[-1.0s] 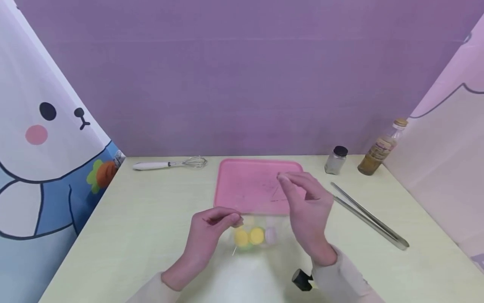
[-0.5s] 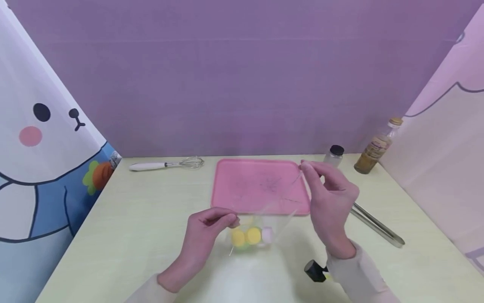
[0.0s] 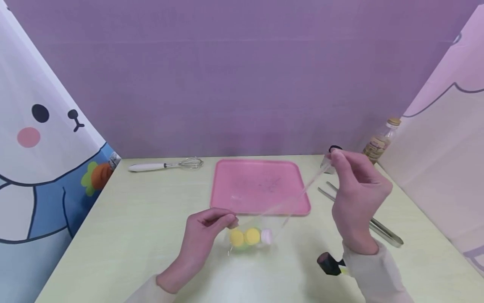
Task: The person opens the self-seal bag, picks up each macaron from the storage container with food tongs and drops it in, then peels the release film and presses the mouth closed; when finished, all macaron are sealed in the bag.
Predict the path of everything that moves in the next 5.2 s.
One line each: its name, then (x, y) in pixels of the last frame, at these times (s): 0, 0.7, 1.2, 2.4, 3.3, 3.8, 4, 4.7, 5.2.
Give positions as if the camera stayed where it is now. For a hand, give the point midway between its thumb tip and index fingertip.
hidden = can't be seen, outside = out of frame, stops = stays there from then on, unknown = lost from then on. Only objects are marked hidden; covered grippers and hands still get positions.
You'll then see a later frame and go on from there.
thin clear release film strip: (296, 194) (348, 180) hidden hidden hidden hidden hidden (324, 239) (320, 233)
right hand: (334, 154) (353, 153) (315, 183) (316, 206) (316, 205) (319, 207) (320, 211) (317, 217) (319, 205)

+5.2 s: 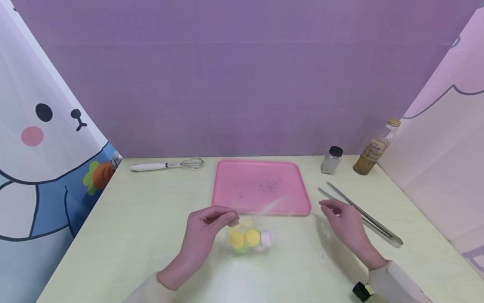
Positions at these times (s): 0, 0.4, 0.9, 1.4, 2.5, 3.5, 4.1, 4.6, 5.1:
left hand: (233, 214) (233, 214) (230, 213) (227, 211) (224, 224) (230, 222) (232, 225) (230, 226) (238, 223)
right hand: (319, 205) (292, 210) (290, 210) (291, 214) (294, 223) (290, 220) (268, 223) (263, 227) (289, 228)

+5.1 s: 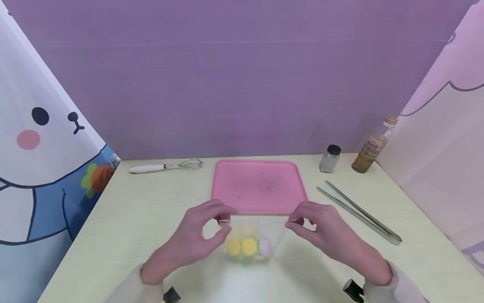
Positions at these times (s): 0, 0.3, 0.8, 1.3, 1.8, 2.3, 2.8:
clear self-seal bag of macarons: (251, 240) (252, 239) (252, 237) (251, 235) (240, 227) (191, 210) (182, 203)
left hand: (235, 223) (239, 226) (230, 223) (230, 232) (211, 226) (164, 203) (156, 199)
right hand: (286, 227) (286, 226) (287, 220) (275, 233) (264, 221) (216, 204) (204, 193)

